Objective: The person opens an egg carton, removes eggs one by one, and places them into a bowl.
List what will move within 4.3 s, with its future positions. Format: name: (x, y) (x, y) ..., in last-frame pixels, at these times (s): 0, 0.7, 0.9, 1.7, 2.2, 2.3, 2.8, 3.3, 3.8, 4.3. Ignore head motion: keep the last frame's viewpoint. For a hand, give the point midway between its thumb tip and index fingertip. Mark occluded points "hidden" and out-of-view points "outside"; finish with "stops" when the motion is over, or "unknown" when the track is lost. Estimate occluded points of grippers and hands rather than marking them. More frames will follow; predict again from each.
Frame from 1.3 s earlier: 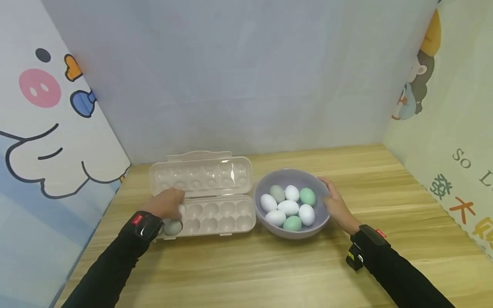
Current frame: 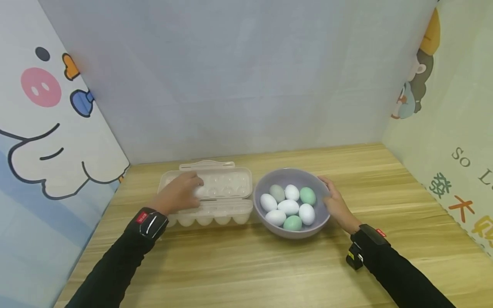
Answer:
white egg: (199, 192) (274, 192) (290, 193) (302, 199) stops
grey-green egg: (179, 216) (179, 216) (179, 216) (179, 216) hidden hidden hidden hidden (183, 191) (243, 182)
left hand: (201, 191) (271, 189) (283, 191) (295, 193) (248, 176) (232, 176) (175, 202) (171, 206) (186, 190) (240, 185)

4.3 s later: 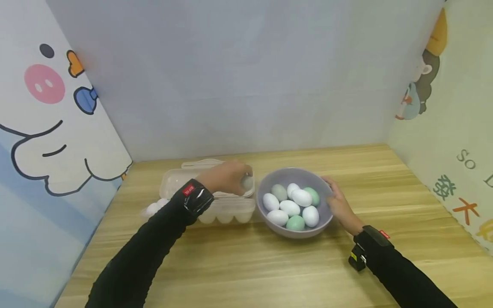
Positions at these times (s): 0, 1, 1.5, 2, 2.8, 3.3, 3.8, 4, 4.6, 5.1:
grey-green egg: (246, 181) (271, 191) (282, 195) stops
white egg: (153, 210) (153, 210) (153, 210) (156, 209) (161, 206) (167, 188) (229, 177) (263, 182) (307, 212) (309, 215)
left hand: (243, 184) (282, 191) (268, 186) (200, 189) (158, 207) (172, 187) (232, 176) (263, 182) (300, 210) (304, 211)

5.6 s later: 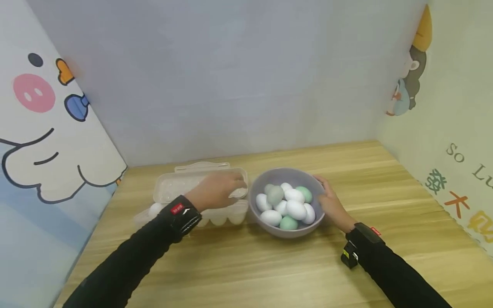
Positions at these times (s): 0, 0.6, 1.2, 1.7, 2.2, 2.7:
white egg: (156, 210) (157, 207) (158, 204) (217, 181) (277, 205) (281, 211)
left hand: (239, 191) (161, 202) (161, 204) (218, 180) (272, 203) (276, 208)

